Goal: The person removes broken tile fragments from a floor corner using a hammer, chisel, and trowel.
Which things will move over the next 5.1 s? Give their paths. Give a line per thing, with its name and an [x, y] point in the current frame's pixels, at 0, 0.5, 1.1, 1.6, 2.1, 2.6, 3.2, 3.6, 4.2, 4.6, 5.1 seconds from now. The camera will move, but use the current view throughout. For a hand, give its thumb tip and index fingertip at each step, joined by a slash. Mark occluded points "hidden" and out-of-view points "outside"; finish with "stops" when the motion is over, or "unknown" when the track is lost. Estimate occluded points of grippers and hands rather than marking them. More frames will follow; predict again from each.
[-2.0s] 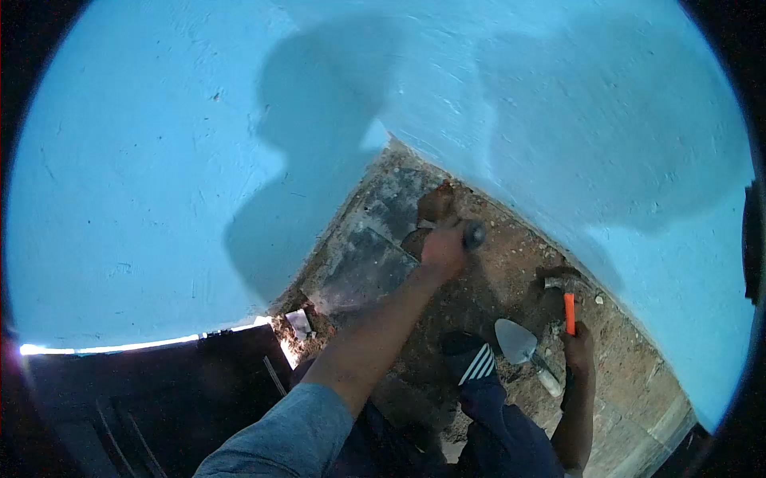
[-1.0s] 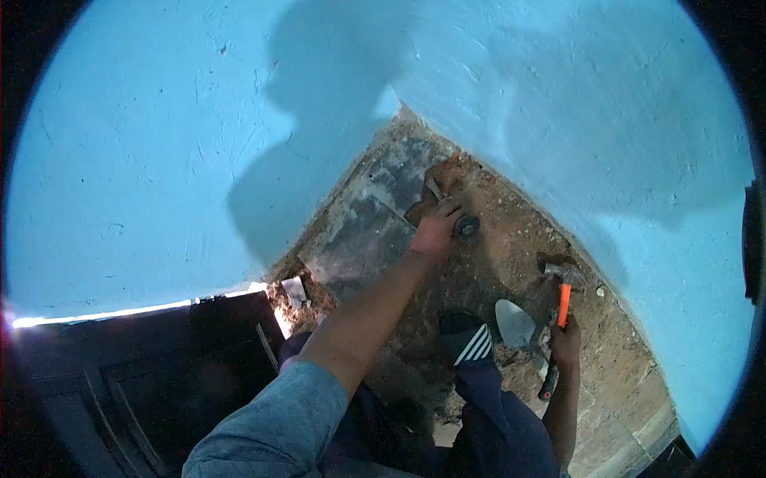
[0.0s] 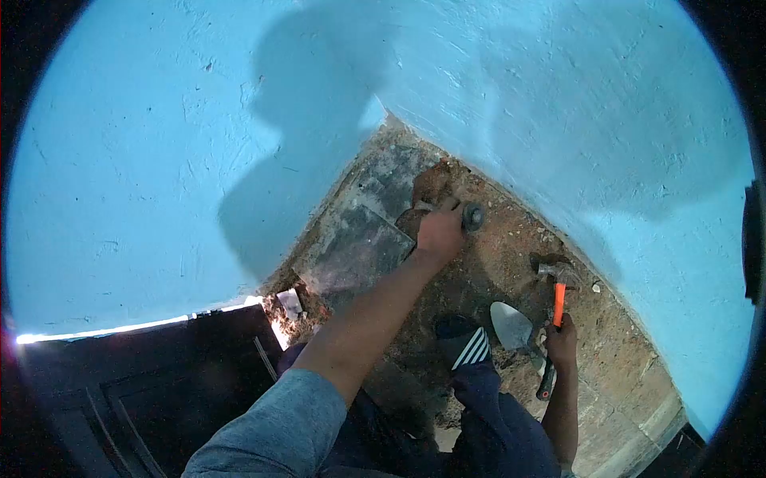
claw hammer with orange and black handle: [558, 314] [555, 315] [538, 285] [566, 269] [522, 265] [531, 282] [601, 284] [517, 261] [533, 287] [612, 297] [527, 284]
left hand: [458, 229]/[461, 209] [456, 217]/[457, 194] [468, 221]/[459, 185] [462, 215]/[455, 184] [462, 216]/[453, 183] [471, 226]/[468, 194] [466, 217]/[456, 184] [467, 220]/[463, 187] [470, 229]/[465, 196] [471, 224]/[465, 191] [473, 244]/[468, 214]
right hand: [550, 322]/[554, 320] [546, 325]/[550, 315] [526, 288]/[527, 289] [554, 270]/[550, 271] [513, 268]/[515, 275] [523, 288]/[522, 294] [586, 282]/[579, 279] [507, 266]/[512, 270] [524, 292]/[521, 298] [604, 296]/[593, 283] [518, 289]/[518, 292]

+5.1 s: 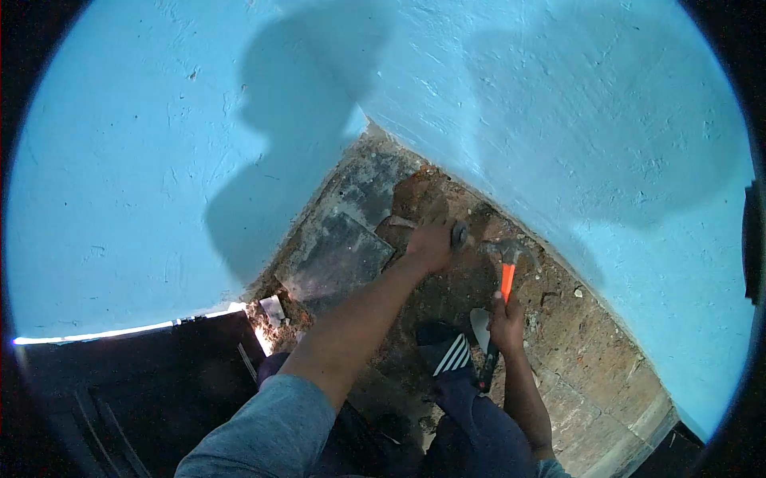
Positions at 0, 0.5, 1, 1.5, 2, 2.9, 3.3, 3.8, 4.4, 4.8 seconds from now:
claw hammer with orange and black handle: [506, 290] [510, 302] [552, 285] [576, 284] [502, 279] [508, 294] [508, 296] [504, 297] [566, 290] [523, 258]
metal chisel with round hand guard: [434, 231] [438, 237] [433, 214] [431, 213] [436, 216] [437, 210] [434, 208] [437, 211] [434, 205] [432, 201]
left hand: [452, 251]/[448, 221] [457, 266]/[457, 234] [450, 233]/[446, 202] [444, 230]/[441, 200] [452, 233]/[450, 209] [451, 233]/[450, 199] [447, 233]/[450, 205] [445, 233]/[450, 207] [440, 223]/[441, 193] [445, 222]/[437, 186]
right hand: [497, 295]/[497, 298] [503, 303]/[502, 306] [542, 286]/[535, 281] [572, 287]/[563, 280] [500, 275]/[495, 283] [506, 291]/[498, 301] [504, 295]/[500, 302] [502, 294]/[496, 305] [563, 291]/[553, 288] [520, 257]/[512, 259]

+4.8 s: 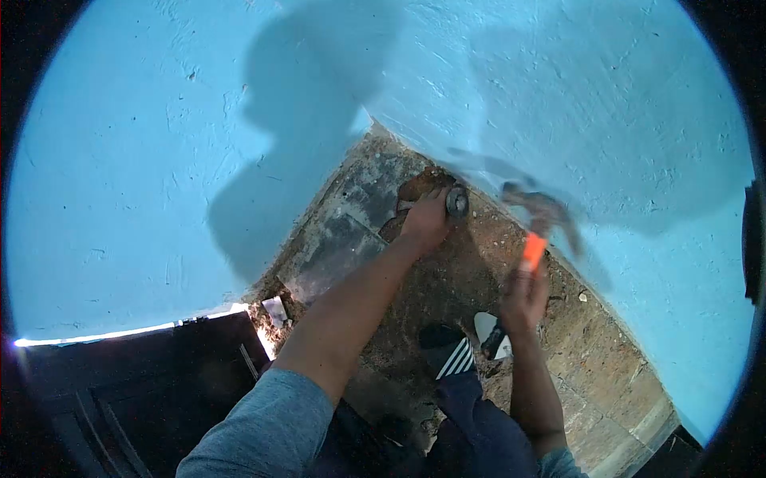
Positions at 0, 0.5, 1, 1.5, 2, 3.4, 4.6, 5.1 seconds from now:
claw hammer with orange and black handle: [529, 263] [496, 269] [517, 304] [519, 305] [514, 274] [512, 302] [507, 281] [521, 298]
metal chisel with round hand guard: [437, 203] [438, 202] [455, 250] [440, 221] [438, 212] [440, 227] [439, 218] [438, 233]
left hand: [450, 225]/[442, 187] [447, 227]/[444, 187] [465, 274]/[477, 252] [448, 245]/[457, 215] [443, 227]/[449, 202] [449, 246]/[459, 227] [436, 231]/[444, 213] [443, 250]/[451, 228]
right hand: [526, 263]/[518, 264] [493, 267]/[489, 278] [517, 300]/[512, 307] [517, 299]/[512, 307] [507, 273]/[506, 272] [511, 298]/[504, 308] [508, 281]/[505, 279] [518, 290]/[513, 305]

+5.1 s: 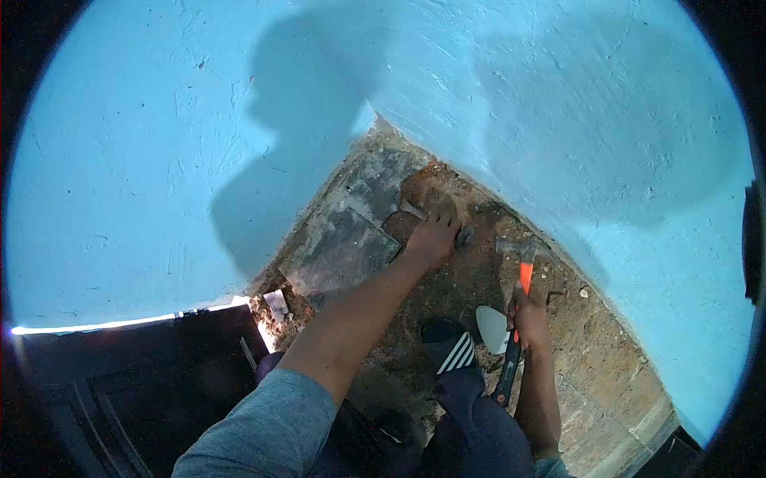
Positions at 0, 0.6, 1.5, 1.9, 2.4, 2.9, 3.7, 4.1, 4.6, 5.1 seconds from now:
claw hammer with orange and black handle: [523, 290] [493, 276] [498, 286] [524, 295] [526, 290] [540, 289] [537, 277] [526, 299] [521, 306] [539, 299]
metal chisel with round hand guard: [440, 226] [445, 212] [393, 218] [430, 242] [425, 223] [428, 218] [427, 223] [428, 267] [402, 331] [372, 340]
left hand: [446, 243]/[454, 222] [445, 223]/[452, 210] [399, 229]/[405, 215] [432, 265]/[447, 240] [431, 240]/[437, 212] [430, 232]/[436, 210] [432, 245]/[444, 217] [440, 295]/[453, 269] [423, 344]/[419, 312] [395, 359]/[392, 326]
right hand: [519, 282]/[514, 298] [496, 264]/[487, 273] [494, 276]/[490, 289] [521, 286]/[514, 295] [517, 282]/[517, 284] [534, 285]/[531, 284] [532, 273]/[528, 276] [515, 299]/[521, 300] [513, 310]/[520, 304] [547, 314]/[555, 298]

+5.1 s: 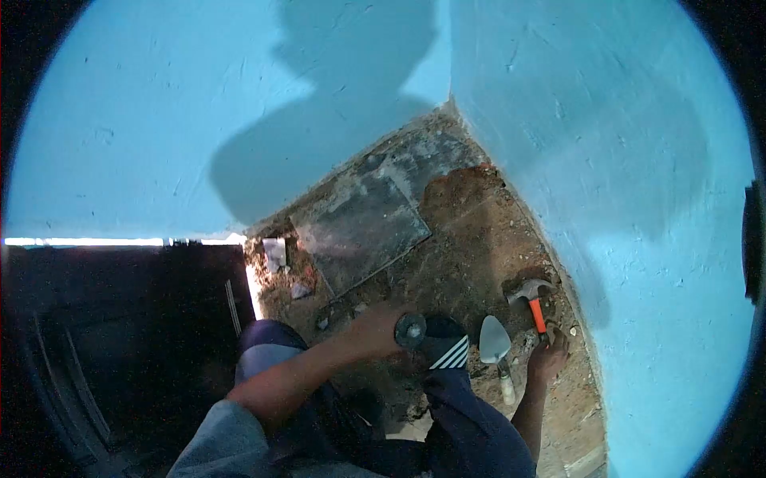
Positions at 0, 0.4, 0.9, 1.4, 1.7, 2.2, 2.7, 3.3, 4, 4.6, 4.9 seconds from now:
claw hammer with orange and black handle: [540, 325] [536, 327] [536, 327] [536, 327] [537, 328] [538, 323] [541, 321] [543, 321] [525, 318] [450, 317] [478, 344]
metal chisel with round hand guard: [393, 325] [387, 330] [358, 330] [412, 343] [398, 335] [449, 281] [445, 236] [447, 244] stops
left hand: [413, 351]/[415, 315] [407, 364]/[415, 317] [382, 351]/[387, 333] [417, 370]/[424, 360] [407, 362]/[413, 354] [463, 299]/[472, 288] [458, 257]/[475, 247] [450, 274]/[476, 256] [458, 266]/[467, 256] [460, 258]/[462, 256] [459, 258]/[463, 253]
right hand: [544, 341]/[555, 329] [502, 358]/[518, 346] [507, 394]/[521, 389] [551, 395]/[562, 387] [546, 348]/[558, 337] [544, 336]/[549, 333] [546, 335]/[550, 332] [543, 338]/[551, 323] [522, 313]/[519, 321] [458, 311]/[446, 315] [487, 333]/[480, 333]

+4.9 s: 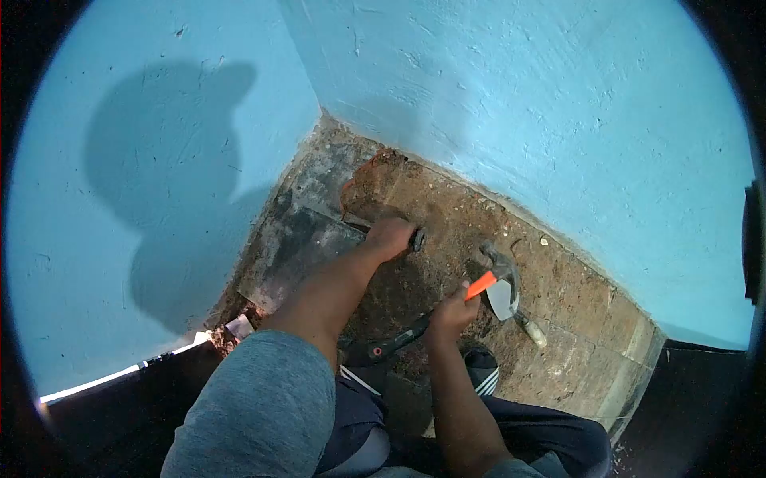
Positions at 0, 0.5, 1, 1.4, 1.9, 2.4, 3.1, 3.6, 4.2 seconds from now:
claw hammer with orange and black handle: [464, 298] [490, 291] [449, 283] [456, 288] [532, 291] [463, 286] [456, 279] [451, 283] [440, 281]
metal chisel with round hand guard: [388, 232] [385, 231] [388, 229] [386, 231] [388, 230] [388, 231] [387, 229] [388, 223] [339, 218]
left hand: [402, 240]/[403, 234] [400, 240]/[407, 224] [402, 240]/[406, 230] [404, 241]/[408, 229] [403, 241]/[411, 227] [402, 240]/[406, 230] [400, 237]/[405, 228] [404, 238]/[407, 224] [349, 226]/[355, 217]
right hand: [465, 284]/[460, 288] [496, 272]/[487, 281] [444, 273]/[439, 279] [455, 274]/[448, 284] [538, 282]/[522, 282] [465, 274]/[452, 282] [458, 266]/[445, 277] [454, 268]/[440, 280] [437, 266]/[426, 278]

